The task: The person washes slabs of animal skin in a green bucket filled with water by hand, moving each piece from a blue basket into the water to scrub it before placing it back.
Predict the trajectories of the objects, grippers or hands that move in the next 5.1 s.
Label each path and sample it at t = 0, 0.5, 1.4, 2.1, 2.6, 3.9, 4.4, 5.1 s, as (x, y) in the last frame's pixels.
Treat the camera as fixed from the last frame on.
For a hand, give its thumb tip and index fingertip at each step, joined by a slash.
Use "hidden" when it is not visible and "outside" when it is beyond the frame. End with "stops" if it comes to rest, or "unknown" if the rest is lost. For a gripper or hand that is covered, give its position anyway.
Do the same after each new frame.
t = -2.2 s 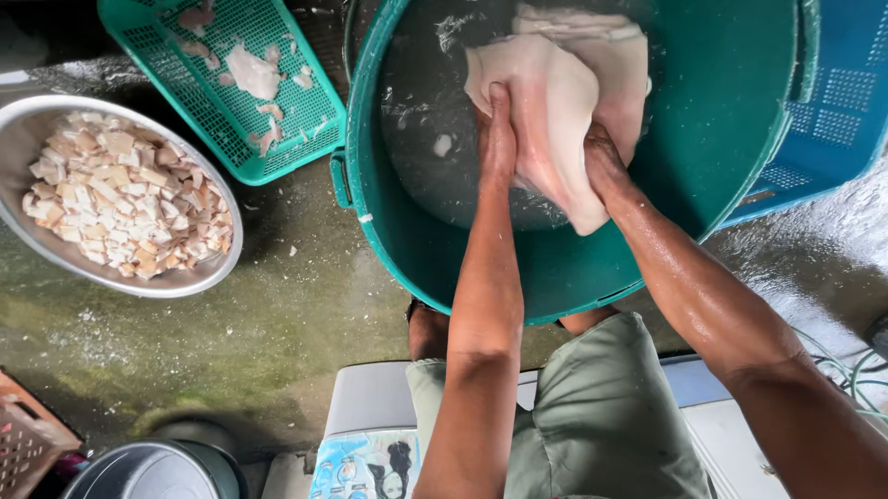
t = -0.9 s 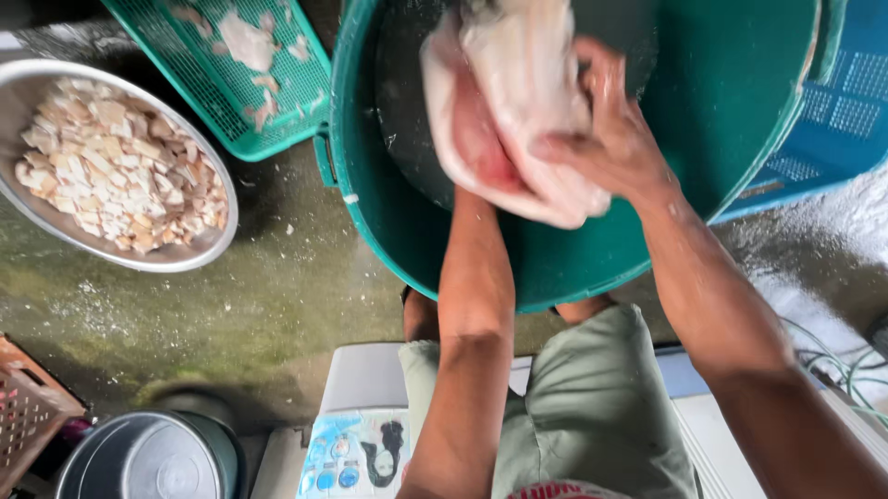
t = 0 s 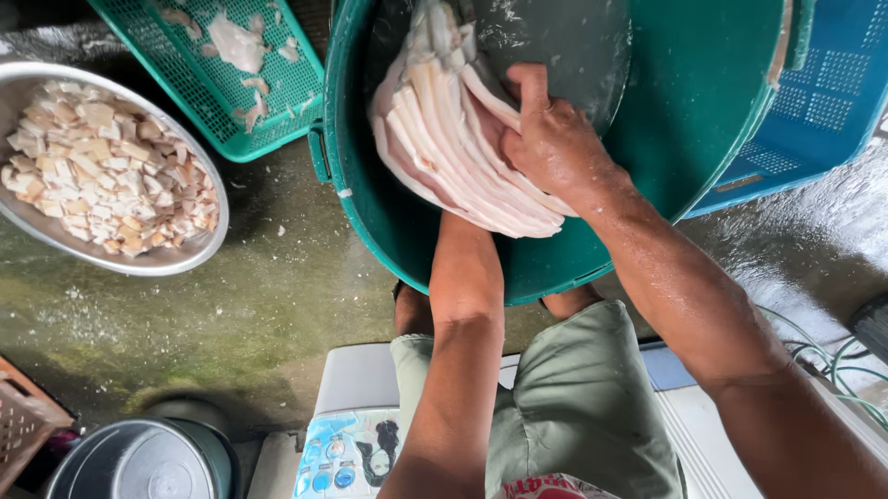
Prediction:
stack of pale pink skin slabs: (455, 136) (457, 134) (463, 127) (447, 132) (438, 136) (440, 121) (490, 132) (528, 108)
right hand: (512, 125)/(523, 69) (541, 91)/(535, 18) (530, 130)/(529, 85) (508, 103)/(517, 64) (497, 90)/(502, 41) (507, 148)/(496, 128) (530, 50)/(515, 33) (556, 63)/(553, 51)

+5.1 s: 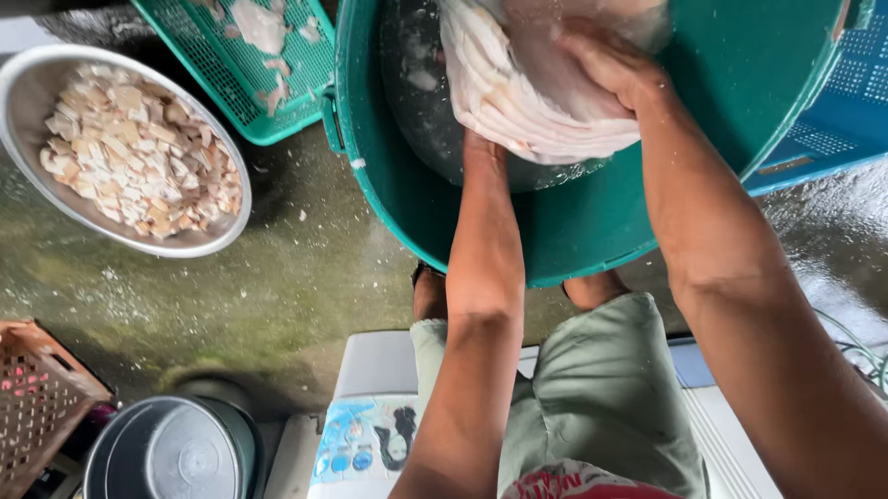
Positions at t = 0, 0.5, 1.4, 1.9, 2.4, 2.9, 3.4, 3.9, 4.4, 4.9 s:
stack of pale pink skin slabs: (534, 86) (480, 97) (499, 98) (469, 91) (493, 88) (509, 89) (487, 97) (470, 100) (468, 102) (493, 98)
right hand: (563, 37)/(561, 25) (547, 61)/(538, 17) (568, 108)/(560, 58) (541, 64)/(559, 15) (553, 72)/outside (568, 58)/outside (563, 34)/(562, 20) (550, 120)/(538, 99) (542, 138)/(521, 108) (553, 116)/(521, 104)

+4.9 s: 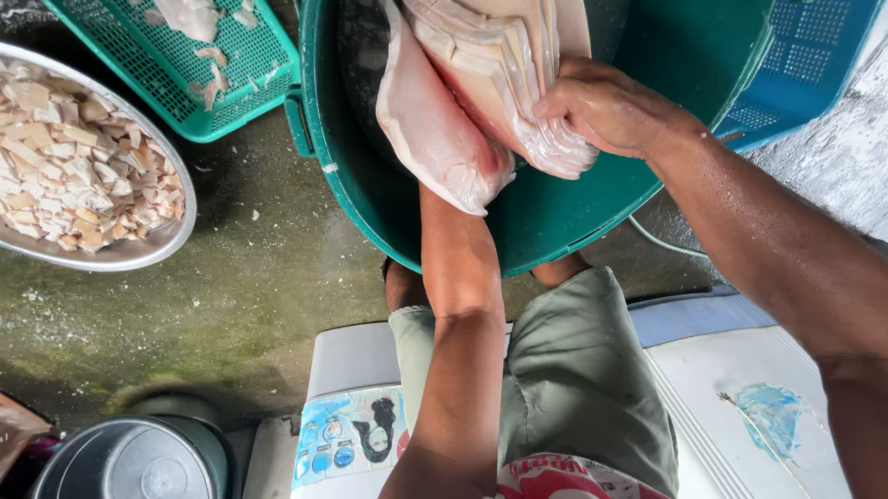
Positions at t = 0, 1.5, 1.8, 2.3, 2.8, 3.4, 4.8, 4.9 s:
right hand: (545, 107)/(510, 95) (537, 85)/outside (552, 70)/outside (552, 61)/outside (534, 48)/outside (496, 138)/(509, 67) (550, 46)/(554, 26) (544, 91)/(537, 63)

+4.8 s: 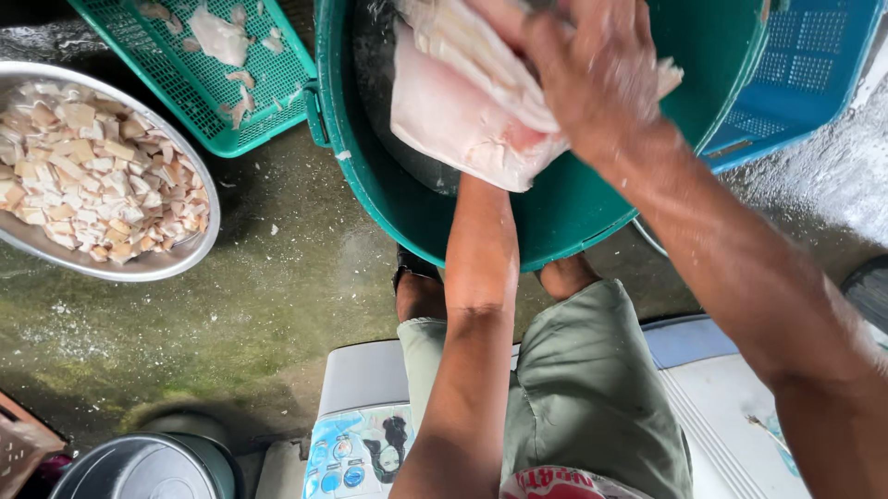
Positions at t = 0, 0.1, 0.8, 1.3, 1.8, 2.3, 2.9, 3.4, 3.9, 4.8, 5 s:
stack of pale pink skin slabs: (479, 90) (471, 93) (432, 110) (433, 109) (454, 103) (467, 96) (475, 87) (463, 89) (467, 91) (475, 96) (478, 100)
right hand: (546, 47)/(549, 27) (542, 90)/(534, 63) (504, 145)/(457, 99) (504, 150)/(466, 103) (480, 166)/(467, 38) (523, 126)/(504, 62) (497, 98)/(526, 42) (495, 47)/outside unknown

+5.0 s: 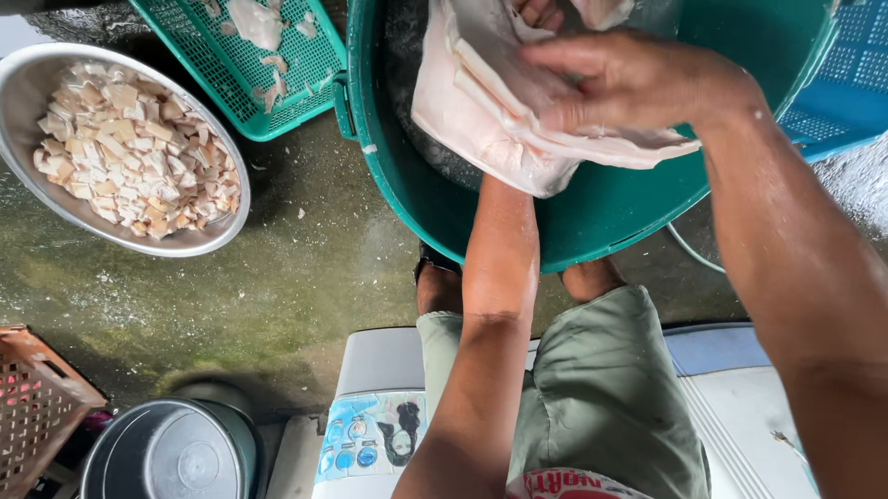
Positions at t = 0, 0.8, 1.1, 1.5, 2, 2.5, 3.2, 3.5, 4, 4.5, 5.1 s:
stack of pale pink skin slabs: (499, 97) (496, 98) (489, 103) (505, 92) (488, 90) (508, 85) (488, 78) (472, 85) (492, 79) (523, 88) (542, 67)
right hand: (546, 116)/(519, 52) (562, 125)/(553, 64) (552, 124)/(554, 75) (569, 83)/(580, 33) (538, 72)/(559, 11) (579, 66)/(587, 45) (551, 116)/(519, 53) (517, 137)/(506, 57) (509, 144)/(516, 30) (527, 121)/outside unknown

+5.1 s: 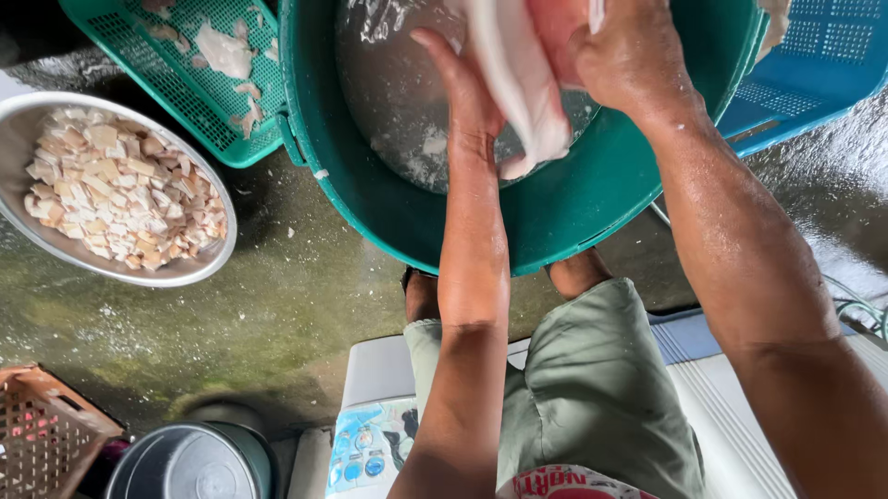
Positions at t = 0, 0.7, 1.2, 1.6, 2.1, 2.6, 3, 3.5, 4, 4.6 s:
stack of pale pink skin slabs: (495, 68) (517, 45) hidden hidden hidden hidden hidden hidden hidden hidden
pale pink skin slab: (516, 80) (453, 90) (491, 51) (501, 68) (498, 69) (500, 52) (485, 40) (483, 45) (573, 6) hidden
reddish pink skin slab: hidden hidden hidden hidden hidden outside outside outside (515, 85) (491, 55)
left hand: (453, 41)/outside (446, 92)/(434, 83) (520, 89)/(496, 66) (485, 73)/(463, 60) (461, 67)/(461, 69) (459, 50)/(458, 54) (444, 37)/(458, 32) (393, 11)/(439, 9) (469, 25)/(470, 21) (466, 54)/(445, 48)

